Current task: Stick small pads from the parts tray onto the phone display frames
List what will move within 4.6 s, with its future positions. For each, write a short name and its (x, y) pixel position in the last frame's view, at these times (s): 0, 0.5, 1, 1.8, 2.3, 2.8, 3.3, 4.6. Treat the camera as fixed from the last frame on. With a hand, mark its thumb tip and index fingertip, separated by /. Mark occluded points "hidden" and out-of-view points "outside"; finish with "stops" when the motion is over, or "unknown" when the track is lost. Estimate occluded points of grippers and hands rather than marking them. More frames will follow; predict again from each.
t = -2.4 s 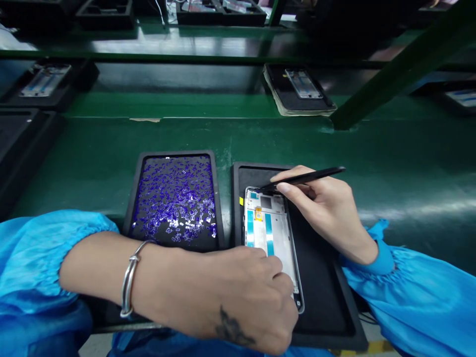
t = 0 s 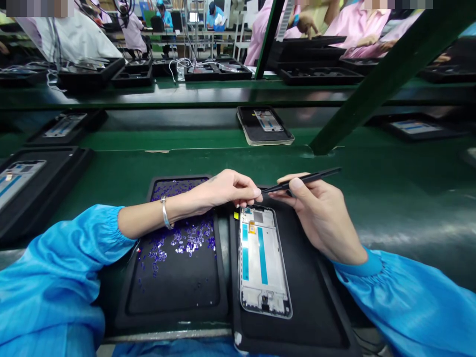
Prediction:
black tweezers: (301, 180) (298, 181) (304, 178) (298, 178) (331, 170) (287, 185) (274, 191) (271, 186)
silver phone display frame: (263, 260) (263, 260) (263, 260) (263, 260) (263, 254) (266, 253) (261, 250) (249, 242)
left hand: (268, 195)/(260, 202) (267, 189)/(263, 196) (267, 188)/(264, 195) (267, 192)/(261, 199) (272, 293)/(260, 279) (251, 301)/(251, 299) (246, 300)/(240, 304) (242, 293)/(242, 303)
right hand: (289, 179)/(280, 179) (293, 176)/(280, 179) (295, 174)/(284, 175) (287, 177)/(275, 179) (309, 170)/(301, 171) (271, 188)/(265, 191) (260, 196)/(256, 196) (257, 191)/(255, 191)

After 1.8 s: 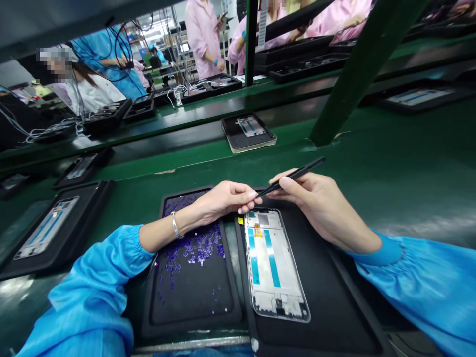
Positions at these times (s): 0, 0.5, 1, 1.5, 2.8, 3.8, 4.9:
black tweezers: (292, 177) (320, 164) (283, 185) (273, 193) (271, 188) (270, 188) (325, 156)
black foam tray: (299, 270) (299, 270) (299, 270) (299, 270) (299, 270) (299, 270) (305, 286)
silver phone display frame: (274, 262) (272, 260) (273, 258) (264, 255) (250, 249) (239, 247) (290, 278)
left hand: (263, 195)/(261, 203) (282, 301)/(270, 287) (264, 313)/(264, 310) (255, 310)/(251, 315) (251, 303)/(253, 315) (251, 306)/(249, 319) outside/(296, 354)
right hand: (278, 178)/(271, 181) (298, 167)/(293, 169) (268, 191)/(265, 194) (260, 200)/(258, 201) (257, 196)/(257, 196) (257, 192)/(258, 195) (301, 160)/(295, 161)

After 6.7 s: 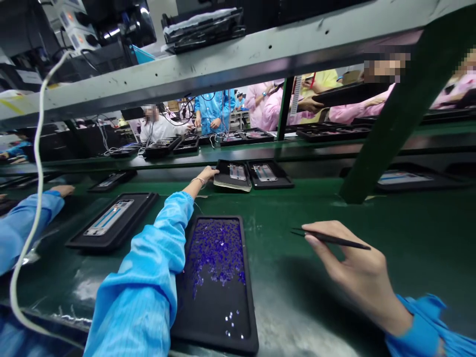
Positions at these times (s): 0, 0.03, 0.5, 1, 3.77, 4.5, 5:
black tweezers: (332, 239) (332, 238) (390, 208) (311, 220) hidden hidden (307, 221)
black foam tray with worn pale edges: (233, 176) (232, 175) (264, 216) (302, 306) stops
silver phone display frame: (237, 173) (237, 172) (271, 206) (311, 288) (307, 294) stops
left hand: (223, 168)/(221, 169) (223, 166)/(221, 168) (234, 209)/(230, 188) (258, 285)/(257, 246) (206, 272)/(212, 277) (204, 273)/(202, 275) (214, 263)/(213, 272)
right hand: (308, 237)/(305, 230) (309, 235)/(306, 229) (356, 204)/(348, 203) (296, 220)/(295, 222) unknown

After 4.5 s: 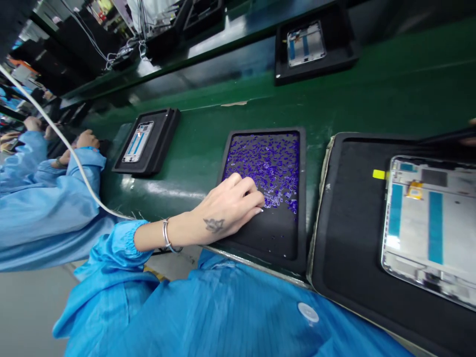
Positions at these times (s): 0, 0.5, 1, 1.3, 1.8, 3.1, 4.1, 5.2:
silver phone display frame: (435, 230) (435, 230) (435, 230) (435, 230) (435, 230) (469, 254) (456, 257) (468, 256)
left hand: (260, 208)/(257, 207) (277, 200)/(274, 208) outside outside outside/(467, 165) (472, 340)/(437, 300) (423, 307)/(392, 301) (435, 316)/(413, 318)

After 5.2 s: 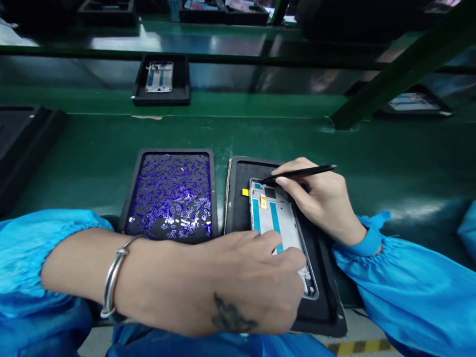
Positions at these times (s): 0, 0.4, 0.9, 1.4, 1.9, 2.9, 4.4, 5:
black tweezers: (297, 174) (301, 165) (301, 164) (305, 169) (315, 176) (365, 206) (354, 232) (321, 238)
left hand: (267, 289)/(259, 295) (266, 288)/(259, 296) (272, 287)/(260, 297) (265, 289)/(258, 288) (272, 276)/(267, 282) (287, 189)/(277, 196) (286, 185)/(276, 192) (290, 178)/(276, 188)
right hand: (279, 179)/(272, 175) (281, 170)/(276, 169) (280, 167)/(276, 167) (282, 175)/(277, 176) (288, 182)/(281, 177) (306, 199)/(306, 195) (300, 210)/(302, 205) (292, 213)/(284, 207)

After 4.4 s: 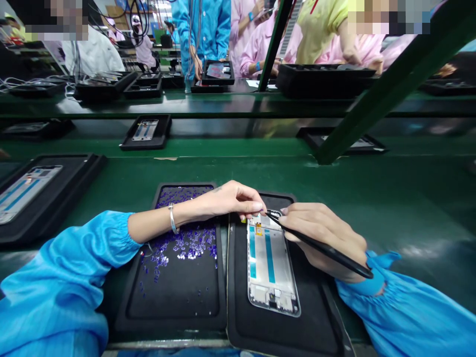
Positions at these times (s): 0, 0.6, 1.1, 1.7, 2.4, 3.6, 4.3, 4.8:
black tweezers: (320, 245) (300, 253) (298, 252) (308, 194) (300, 192) (303, 190) (284, 201) (280, 205)
left hand: (269, 210)/(264, 216) (270, 204)/(264, 213) (270, 203)/(266, 213) (272, 204)/(268, 214) (271, 204)/(267, 215) (256, 302)/(251, 310) (259, 316)/(261, 322) (256, 317)/(266, 323)
right hand: (283, 231)/(280, 225) (278, 234)/(270, 227) (277, 233)/(270, 225) (292, 195)/(283, 192) (286, 192)/(279, 194) (290, 189)/(284, 193) (269, 204)/(264, 205) (267, 208)/(262, 205)

